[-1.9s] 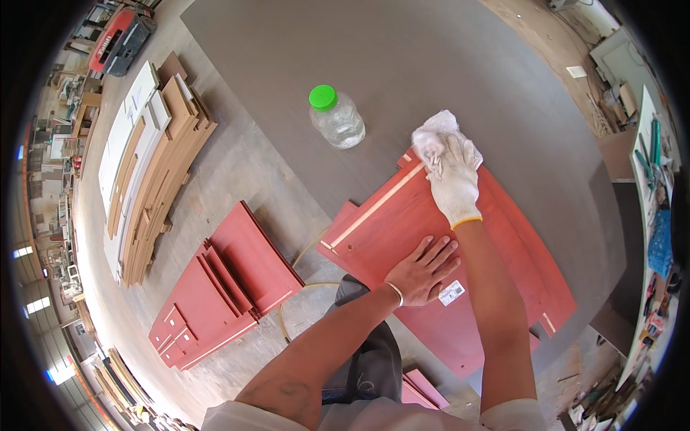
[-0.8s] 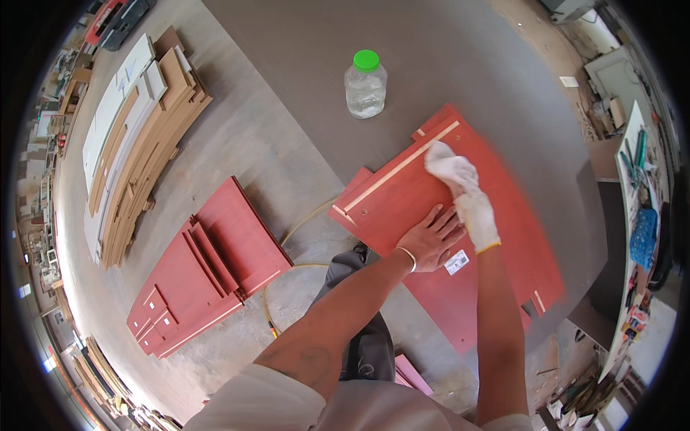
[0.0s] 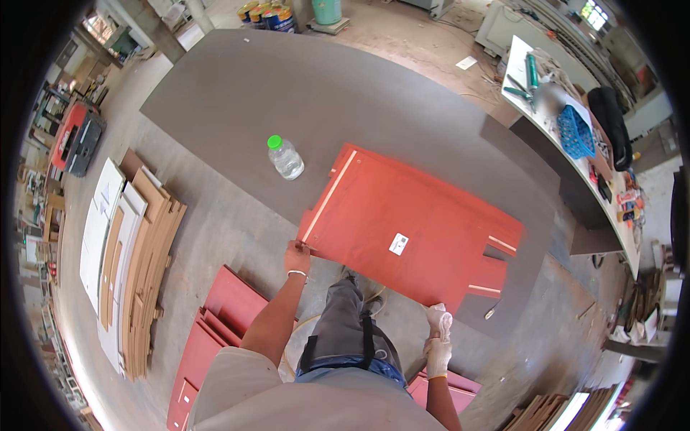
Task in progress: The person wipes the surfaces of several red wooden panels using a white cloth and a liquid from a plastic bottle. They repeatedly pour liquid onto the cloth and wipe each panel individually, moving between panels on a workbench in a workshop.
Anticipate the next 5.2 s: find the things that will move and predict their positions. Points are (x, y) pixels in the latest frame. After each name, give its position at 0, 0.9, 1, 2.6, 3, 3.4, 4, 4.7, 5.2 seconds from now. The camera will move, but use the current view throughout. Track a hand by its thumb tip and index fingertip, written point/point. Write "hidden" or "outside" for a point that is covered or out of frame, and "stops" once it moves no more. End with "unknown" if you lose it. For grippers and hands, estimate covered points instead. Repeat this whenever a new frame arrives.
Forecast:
white cloth: (440, 321) (441, 364) (443, 367) (388, 387) (419, 287) (444, 292) (472, 254) (468, 201) (499, 224)
left hand: (304, 245)/(301, 244) (374, 268)/(390, 252) (374, 265)/(390, 249) (425, 174)/(428, 169) (397, 218)/(410, 201) (391, 240)/(402, 219) (389, 252)/(399, 228) (394, 255)/(403, 235) unknown
right hand: (434, 335)/(431, 336) (437, 373)/(436, 370) (438, 375)/(437, 373) (385, 396)/(392, 396) (396, 300)/(411, 288) (429, 298)/(442, 292) (467, 258)/(477, 253) (461, 204)/(467, 196) (482, 227)/(489, 227)

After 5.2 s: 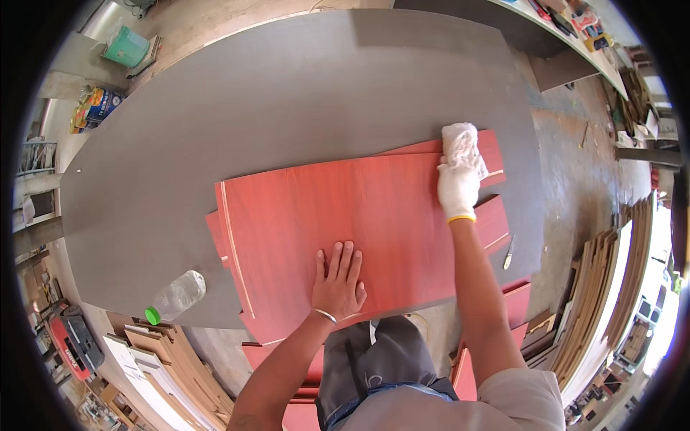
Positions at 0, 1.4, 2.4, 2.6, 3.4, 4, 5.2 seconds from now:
white cloth: (461, 148) (226, 192) (274, 304) (320, 303) (438, 290) (445, 278) (410, 271)
right hand: (441, 168)/(449, 157) (230, 216)/(226, 203) (292, 317)/(278, 311) (337, 321)/(322, 312) (433, 311)/(431, 297) (434, 299)/(438, 280) (386, 288)/(405, 269)

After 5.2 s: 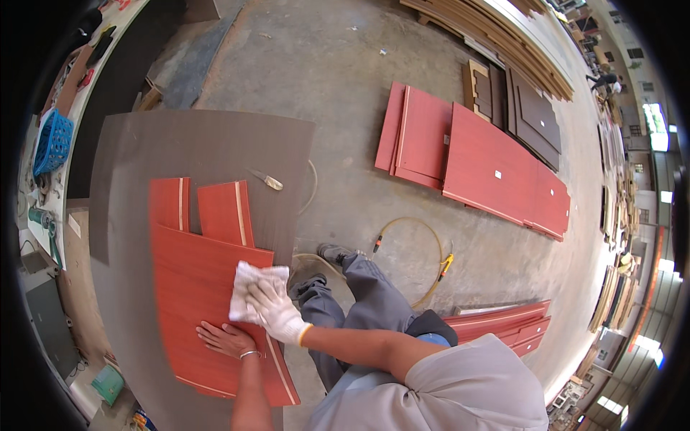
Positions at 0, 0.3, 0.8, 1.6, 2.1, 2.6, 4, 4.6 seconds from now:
white cloth: (254, 289) (255, 243) (267, 257) (191, 237) (276, 253) (159, 228) (283, 262) (268, 242)
right hand: (260, 316)/(248, 296) (254, 274)/(251, 248) (271, 289)/(265, 263) (199, 253)/(190, 240) (286, 278)/(273, 257) (163, 241)/(157, 230) (303, 277)/(285, 270) (288, 260)/(264, 242)

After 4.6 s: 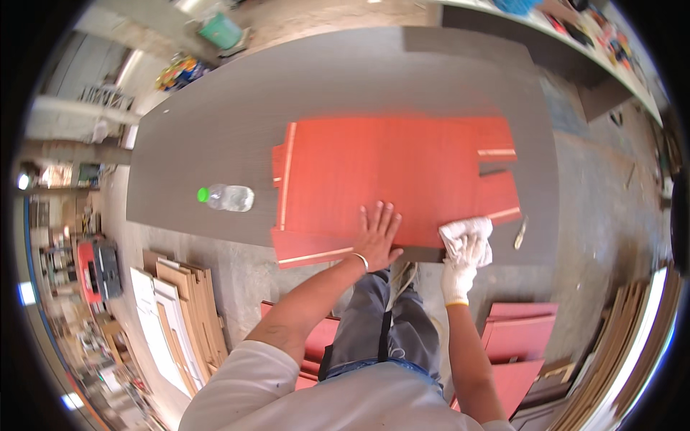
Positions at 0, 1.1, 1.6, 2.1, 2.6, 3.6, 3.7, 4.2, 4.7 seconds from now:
white cloth: (466, 238) (487, 231) (495, 216) (524, 200) (365, 245) (324, 354) (320, 358) (308, 367) (313, 369)
wide red wooden panel with label: (379, 181) (376, 192) (379, 203) (371, 209) (317, 337) (313, 371) (312, 373) (305, 384) (310, 383)
left hand: (400, 248)/(398, 215) (392, 250)/(398, 225) (396, 256)/(400, 230) (387, 245)/(380, 241) (299, 410)/(285, 404) (284, 378)/(284, 377) (283, 380)/(282, 378) (326, 393)/(327, 404) unknown
right hand: (450, 257)/(466, 234) (478, 238)/(492, 217) (490, 225)/(491, 209) (512, 180)/(503, 172) (359, 240)/(345, 241) (311, 346)/(312, 345) (307, 351)/(308, 349) (302, 363)/(303, 363) (308, 369)/(309, 363)

